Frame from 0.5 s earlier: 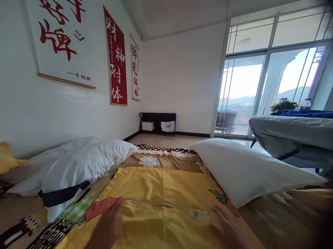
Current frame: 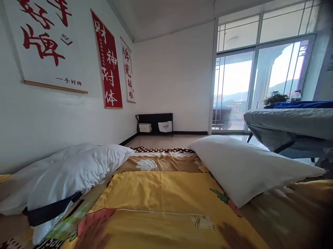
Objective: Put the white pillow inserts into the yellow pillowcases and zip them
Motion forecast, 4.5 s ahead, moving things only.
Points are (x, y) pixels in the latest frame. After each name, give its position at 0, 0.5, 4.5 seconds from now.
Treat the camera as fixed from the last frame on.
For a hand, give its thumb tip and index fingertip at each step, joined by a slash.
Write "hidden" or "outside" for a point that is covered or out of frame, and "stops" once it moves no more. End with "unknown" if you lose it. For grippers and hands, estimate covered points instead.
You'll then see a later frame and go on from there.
left hand: (104, 242)/(112, 226) (154, 223)/(162, 200) (131, 178)/(128, 173)

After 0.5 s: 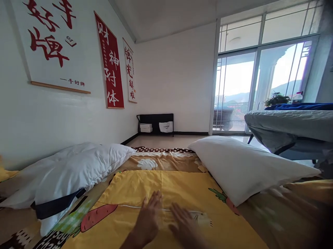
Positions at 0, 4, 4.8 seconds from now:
left hand: (154, 219)/(162, 198) (132, 177)/(130, 172) (128, 177)/(128, 172)
right hand: (173, 228)/(169, 210) (202, 184)/(202, 185) (192, 183)/(192, 179)

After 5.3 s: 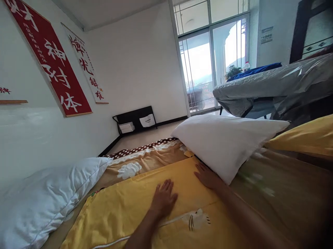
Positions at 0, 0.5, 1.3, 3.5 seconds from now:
left hand: (172, 192)/(172, 182) (137, 188)/(136, 181) (111, 201)/(111, 192) (151, 238)/(159, 234)

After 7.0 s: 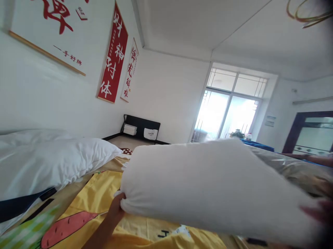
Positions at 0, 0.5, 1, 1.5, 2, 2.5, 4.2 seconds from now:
yellow pillowcase with carrot print: (127, 227) (127, 227) (127, 227) (127, 227) outside outside outside
plain white pillow insert: (219, 188) (180, 206) (195, 212) (201, 215) (209, 216) (217, 219) (211, 211)
left hand: (126, 195)/(126, 190) (138, 209)/(138, 207) unknown

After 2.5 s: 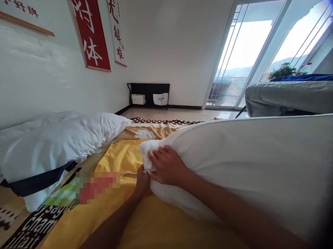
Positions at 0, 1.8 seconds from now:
plain white pillow insert: (247, 173) (235, 164)
right hand: (151, 171)/(148, 156) (147, 185)/(147, 162)

